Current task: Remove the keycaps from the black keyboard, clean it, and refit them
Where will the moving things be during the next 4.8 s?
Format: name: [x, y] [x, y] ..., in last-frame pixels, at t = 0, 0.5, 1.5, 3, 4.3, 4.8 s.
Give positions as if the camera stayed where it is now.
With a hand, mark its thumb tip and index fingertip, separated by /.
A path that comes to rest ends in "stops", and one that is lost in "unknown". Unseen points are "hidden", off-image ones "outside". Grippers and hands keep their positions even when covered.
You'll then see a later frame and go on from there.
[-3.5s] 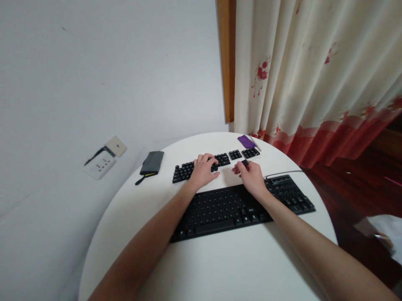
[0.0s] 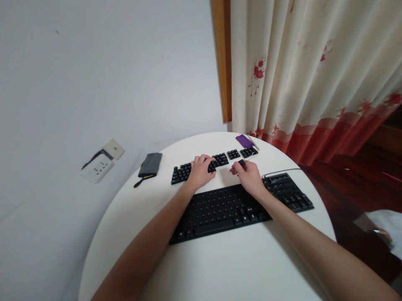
wire keycap puller with black handle: [242, 164] [242, 164] [243, 192] [235, 168] [239, 167] [240, 165]
black keycap: hidden hidden hidden [225, 174] [227, 176] [217, 171]
left hand: [214, 172]/[216, 161] [214, 171]/[216, 161] [218, 170]/[221, 170] [228, 178]/[226, 172] [228, 178]/[229, 175] [221, 173]/[220, 171]
right hand: [234, 162]/[232, 169] [234, 162]/[232, 169] [240, 203]/[243, 207] [228, 170]/[225, 172] [233, 168]/[231, 174] [234, 167]/[232, 173]

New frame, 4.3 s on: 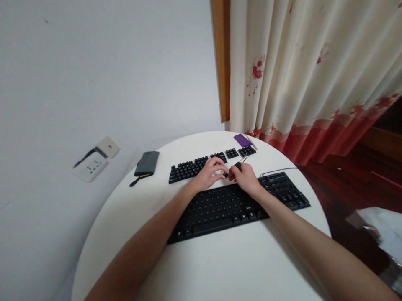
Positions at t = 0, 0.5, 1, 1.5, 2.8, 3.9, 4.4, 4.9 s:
wire keycap puller with black handle: [238, 166] [239, 164] [240, 163] [240, 163] [242, 162] [252, 156] [247, 160] [245, 161]
black keycap: [225, 175] [216, 170] [213, 168] [213, 167] [213, 167] hidden hidden hidden
left hand: [227, 177]/[228, 174] [219, 172]/[218, 170] [218, 171]/[217, 167] [217, 170]/[216, 162] [217, 169]/[215, 159] [256, 210]/[263, 203] [259, 213]/[262, 208] [260, 214]/[262, 208]
right hand: [232, 167]/[230, 173] [232, 166]/[231, 172] [233, 164]/[231, 170] [233, 163]/[231, 169] [234, 163]/[233, 169] [245, 156]/[243, 160] [240, 161]/[238, 167] [240, 162]/[238, 167]

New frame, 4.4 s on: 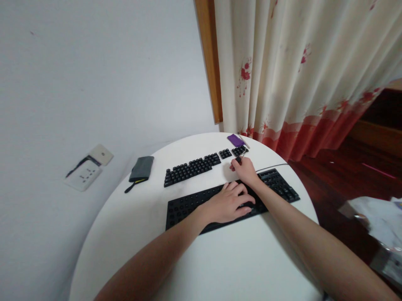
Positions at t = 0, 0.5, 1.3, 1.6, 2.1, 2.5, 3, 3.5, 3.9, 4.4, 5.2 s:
wide black keycap: hidden hidden hidden hidden hidden hidden hidden [214, 153] [221, 162] [219, 166] [217, 165]
left hand: [251, 210]/[254, 204] [252, 211]/[254, 205] [251, 209]/[252, 205] [250, 208]/[252, 206] [250, 205]/[252, 205] [250, 204]/[252, 204] [247, 202]/[255, 193] [223, 153]/[223, 148] [222, 165]/[224, 163] [219, 167]/[221, 166] [218, 167]/[219, 163]

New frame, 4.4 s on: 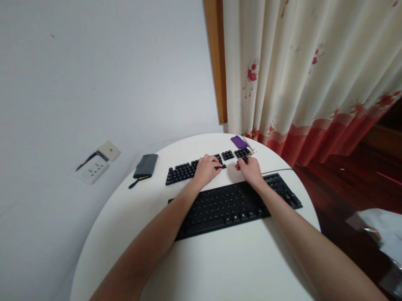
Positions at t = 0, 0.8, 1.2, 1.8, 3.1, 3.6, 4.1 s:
wire keycap puller with black handle: [245, 160] [245, 160] [244, 160] [245, 159] [250, 154] [261, 156] [255, 193]
left hand: [221, 168]/[223, 167] [220, 168]/[221, 164] [219, 168]/[220, 166] [220, 166]/[221, 161] [236, 230]/[241, 196] [224, 233]/[231, 203] [242, 226]/[242, 211]
right hand: [239, 160]/[237, 165] [238, 160]/[236, 165] [238, 160]/[237, 165] [238, 160]/[236, 165] [246, 148]/[241, 159] [251, 160]/[252, 164] [249, 199]/[250, 202]

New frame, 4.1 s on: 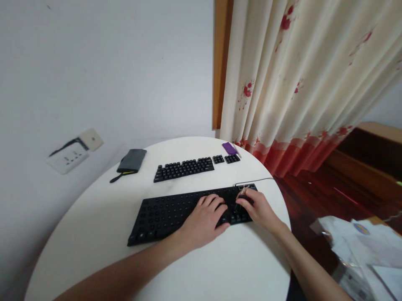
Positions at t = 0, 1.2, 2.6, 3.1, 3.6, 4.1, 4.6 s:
wire keycap puller with black handle: [242, 194] [235, 195] [248, 191] [248, 192] [248, 191] [250, 190] [261, 186]
left hand: [228, 224]/[229, 211] [226, 206]/[228, 200] [224, 169]/[221, 166] [224, 169]/[221, 166] [224, 169]/[220, 166] [223, 169]/[221, 166] [220, 157]/[219, 158]
right hand: [237, 199]/[237, 202] [233, 196]/[230, 200] [244, 192]/[240, 199] [244, 192]/[241, 199] [244, 192]/[242, 199] [245, 191]/[243, 199] [258, 186]/[252, 192]

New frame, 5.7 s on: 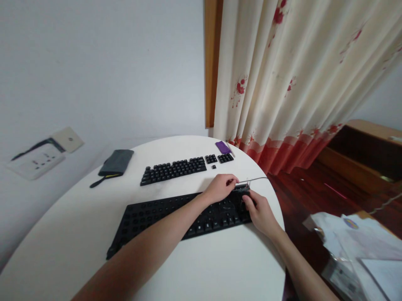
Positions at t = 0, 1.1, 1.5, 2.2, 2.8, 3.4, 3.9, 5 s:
wire keycap puller with black handle: [246, 194] [239, 164] [243, 163] [259, 158] stops
small black keycap: hidden [232, 175] [232, 175] [227, 170] [223, 166] stops
left hand: [236, 182]/[240, 185] [232, 180]/[235, 172] [232, 177]/[236, 175] [229, 172]/[228, 171] [224, 167]/[223, 166] [224, 167]/[221, 168] [225, 166]/[220, 167] [242, 183]/[242, 188]
right hand: [245, 195]/[246, 204] [236, 166]/[236, 171] [242, 162]/[241, 170] [259, 157]/[254, 164] stops

